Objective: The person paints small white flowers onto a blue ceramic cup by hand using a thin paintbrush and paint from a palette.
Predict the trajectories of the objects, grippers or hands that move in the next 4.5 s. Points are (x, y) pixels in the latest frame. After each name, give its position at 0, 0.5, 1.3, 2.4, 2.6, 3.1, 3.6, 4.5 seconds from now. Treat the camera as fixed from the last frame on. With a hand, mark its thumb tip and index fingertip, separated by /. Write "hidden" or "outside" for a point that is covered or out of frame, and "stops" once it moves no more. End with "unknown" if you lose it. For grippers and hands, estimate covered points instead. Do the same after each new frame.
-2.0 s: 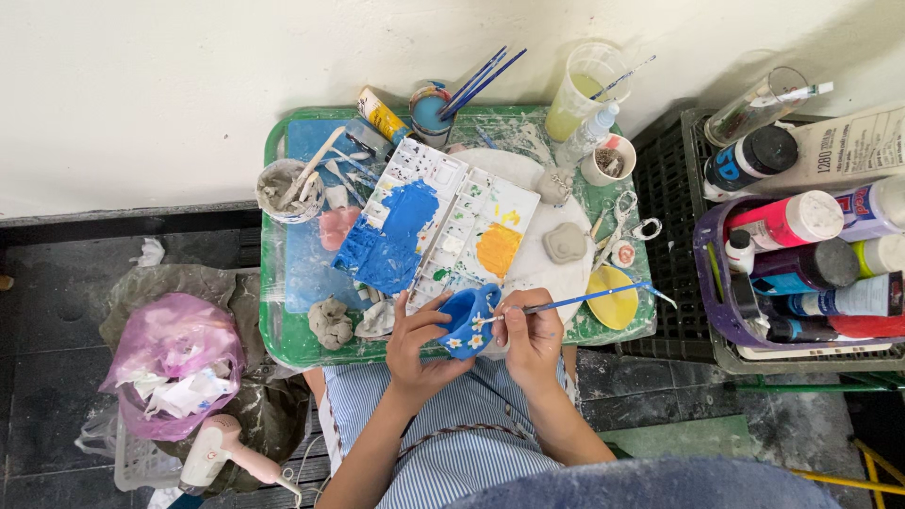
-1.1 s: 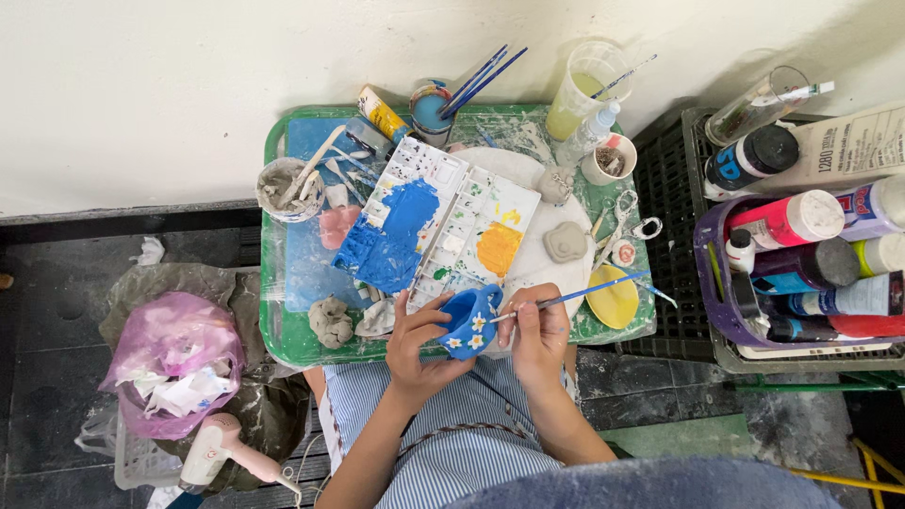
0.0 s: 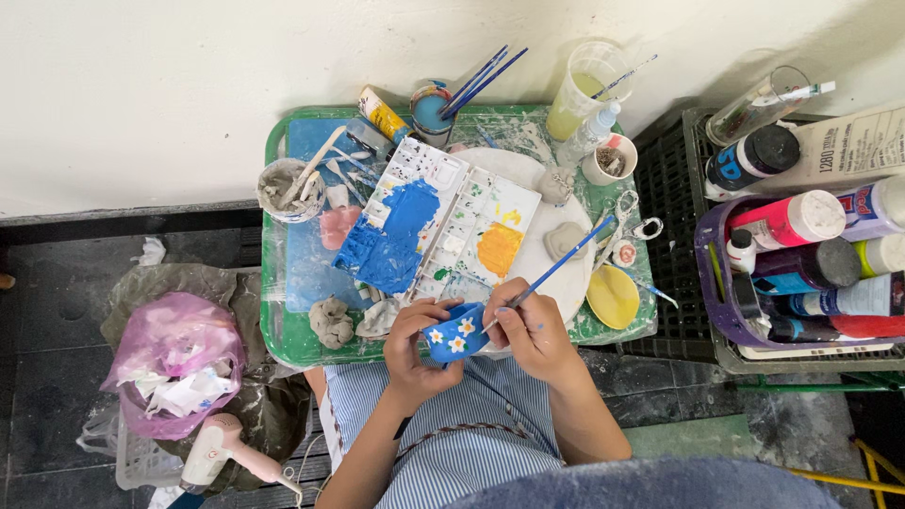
thin blue paintbrush: (549, 273) (570, 294) (562, 298) (568, 292) (567, 295) (569, 297) (567, 294) (567, 312)
right hand: (501, 307)/(495, 314) (523, 308)/(515, 310) (515, 311)/(510, 309) (526, 303)/(517, 307) (518, 307)/(511, 309) (516, 309)/(511, 309) (518, 308)/(512, 310) (510, 318)/(510, 319)

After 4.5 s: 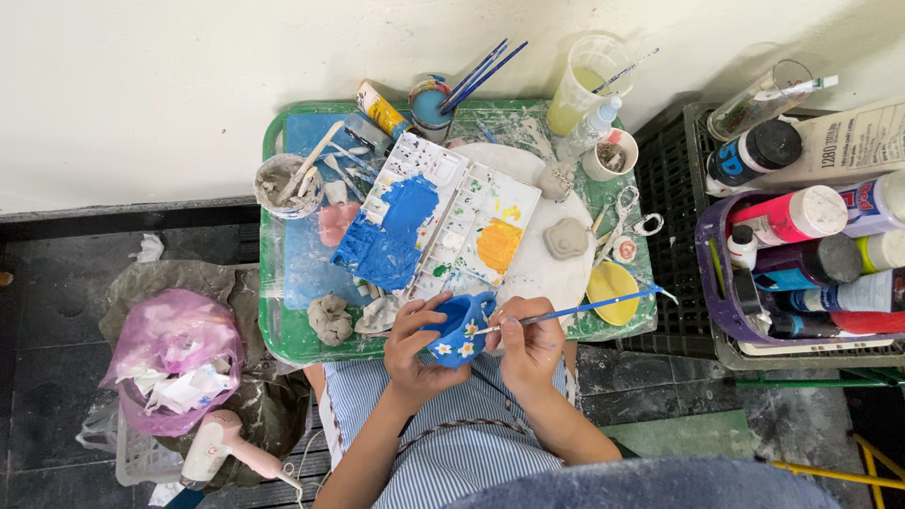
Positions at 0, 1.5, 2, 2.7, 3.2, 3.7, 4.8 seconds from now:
blue ceramic cup with white flowers: (460, 329) (459, 330) (461, 329) (454, 338) (458, 332) (474, 342) (408, 320)
thin blue paintbrush: (566, 311) (570, 296) (566, 307) (552, 290) (557, 269) (578, 275) (505, 254)
left hand: (471, 352)/(433, 333) (472, 353)/(434, 334) (478, 358)/(436, 335) (470, 364)/(430, 339) (461, 349)/(427, 319) (488, 363)/(468, 334) (428, 332)/(396, 314)
right hand: (508, 318)/(508, 318) (528, 303)/(521, 311) (509, 314)/(509, 315) (504, 316)/(498, 318) (547, 275)/(526, 291) (552, 281)/(540, 294) (462, 266)/(468, 263)

